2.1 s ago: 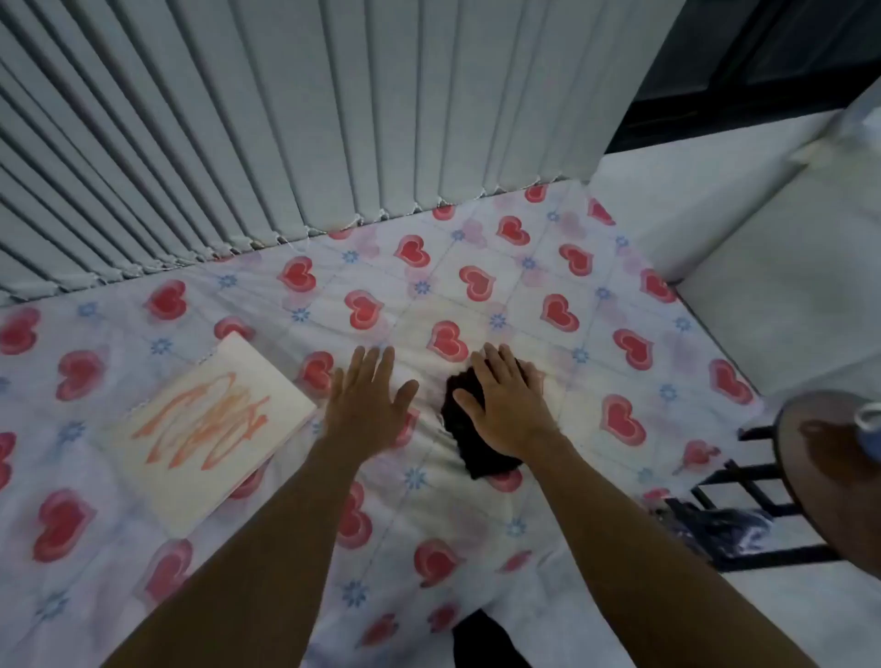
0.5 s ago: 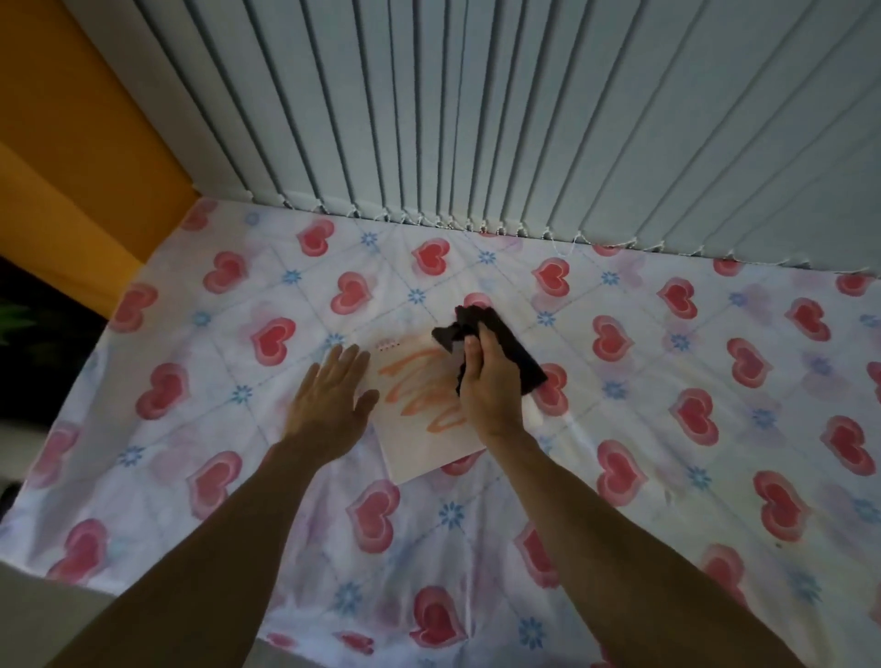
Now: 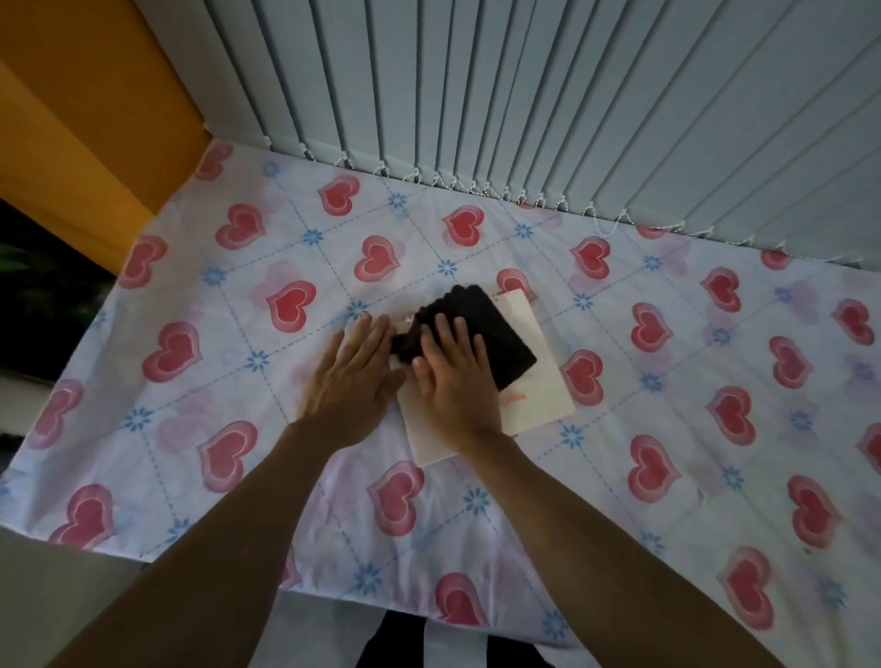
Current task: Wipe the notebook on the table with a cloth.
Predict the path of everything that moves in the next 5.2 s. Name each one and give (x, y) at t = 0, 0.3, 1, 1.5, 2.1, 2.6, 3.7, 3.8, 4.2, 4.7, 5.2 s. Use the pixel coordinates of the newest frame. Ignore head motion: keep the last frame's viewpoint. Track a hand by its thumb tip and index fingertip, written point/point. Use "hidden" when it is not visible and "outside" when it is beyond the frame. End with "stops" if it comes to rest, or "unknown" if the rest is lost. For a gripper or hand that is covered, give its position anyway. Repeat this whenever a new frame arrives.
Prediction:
black cloth: (468, 342) (462, 345) (447, 355) (448, 355) (439, 366) (448, 379) (489, 341) (456, 347) (514, 340) (514, 386) (725, 426)
left hand: (397, 370)/(390, 326) (392, 372)/(386, 324) (405, 391)/(387, 320) (411, 407)/(385, 320) (409, 415)/(386, 320) (412, 418)/(388, 319) (415, 421)/(388, 319) (416, 421)/(389, 318) (414, 423)/(387, 320) (415, 420)/(387, 319) (578, 405)/(554, 329)
right hand: (422, 358)/(428, 330) (425, 382)/(419, 349) (424, 402)/(409, 371) (416, 386)/(405, 354) (406, 406)/(394, 371) (415, 418)/(410, 380) (446, 366)/(448, 327) (415, 381)/(411, 343) (478, 359)/(477, 322) (501, 420)/(483, 388) (689, 476)/(690, 429)

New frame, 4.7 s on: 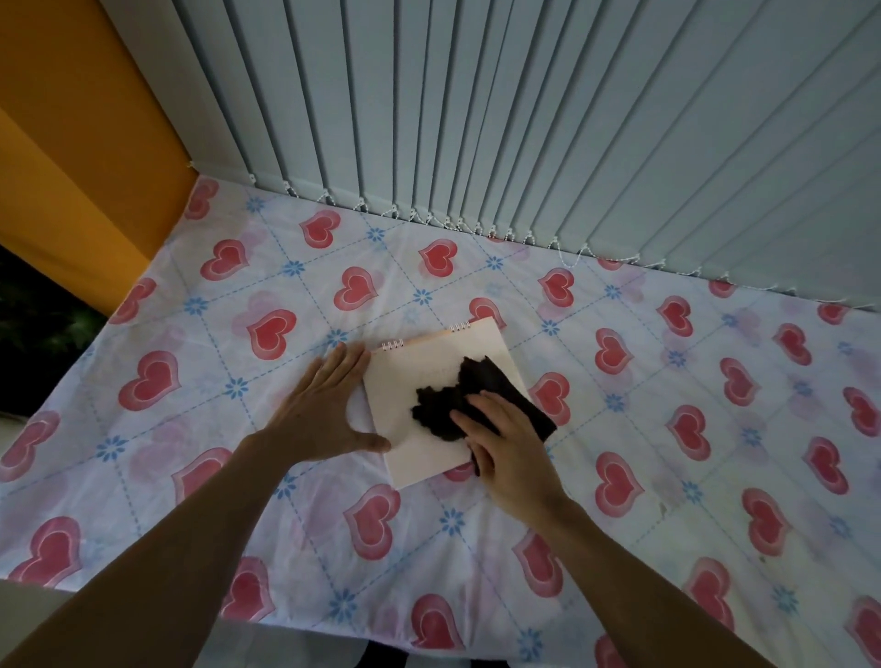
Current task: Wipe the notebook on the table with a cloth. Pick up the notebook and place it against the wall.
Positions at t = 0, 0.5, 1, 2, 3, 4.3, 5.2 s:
cream spiral notebook: (447, 402) (452, 397) (452, 397) (448, 400) (489, 317) (516, 307) (523, 288)
black cloth: (485, 406) (633, 424) (668, 475) (713, 479) stops
left hand: (392, 443)/(365, 346) (545, 424)/(522, 353) (663, 493)/(640, 423) (386, 361)/(354, 336) (400, 237)/(421, 264) (421, 238)/(456, 244) (432, 229)/(467, 236)
right hand: (476, 442)/(458, 411) (652, 490)/(651, 445) (682, 517)/(687, 488) (487, 332)/(495, 319) (565, 275)/(552, 271) (629, 297)/(610, 273) (637, 278)/(592, 272)

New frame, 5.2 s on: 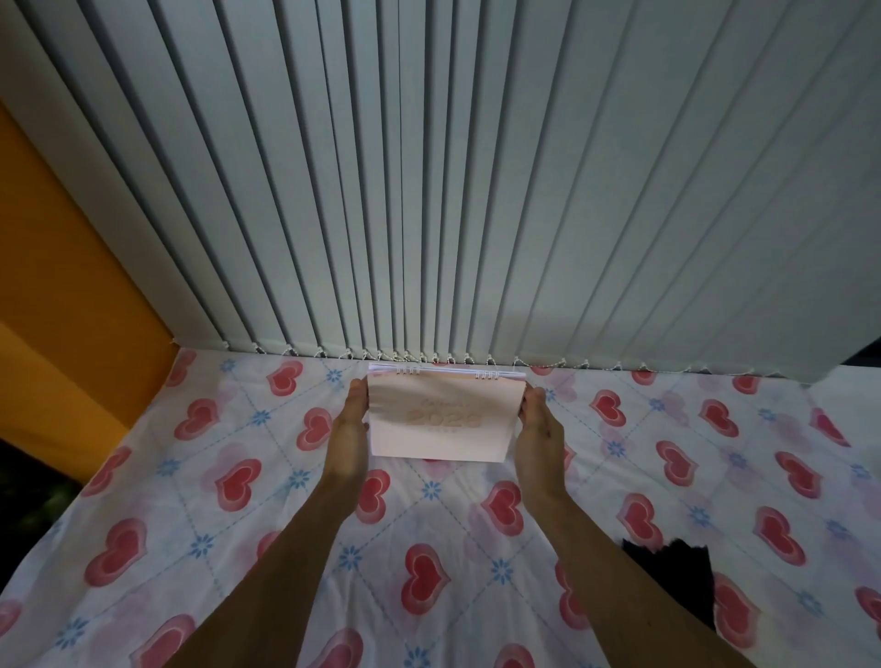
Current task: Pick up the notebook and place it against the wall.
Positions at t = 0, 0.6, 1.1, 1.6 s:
cream spiral notebook: (445, 415) (435, 341) stops
left hand: (359, 381)/(389, 381) (355, 303)/(385, 305) (359, 307)/(385, 309) (356, 308)/(375, 308)
right hand: (538, 392)/(504, 391) (520, 315)/(486, 319) (512, 318)/(477, 325) (505, 323)/(476, 328)

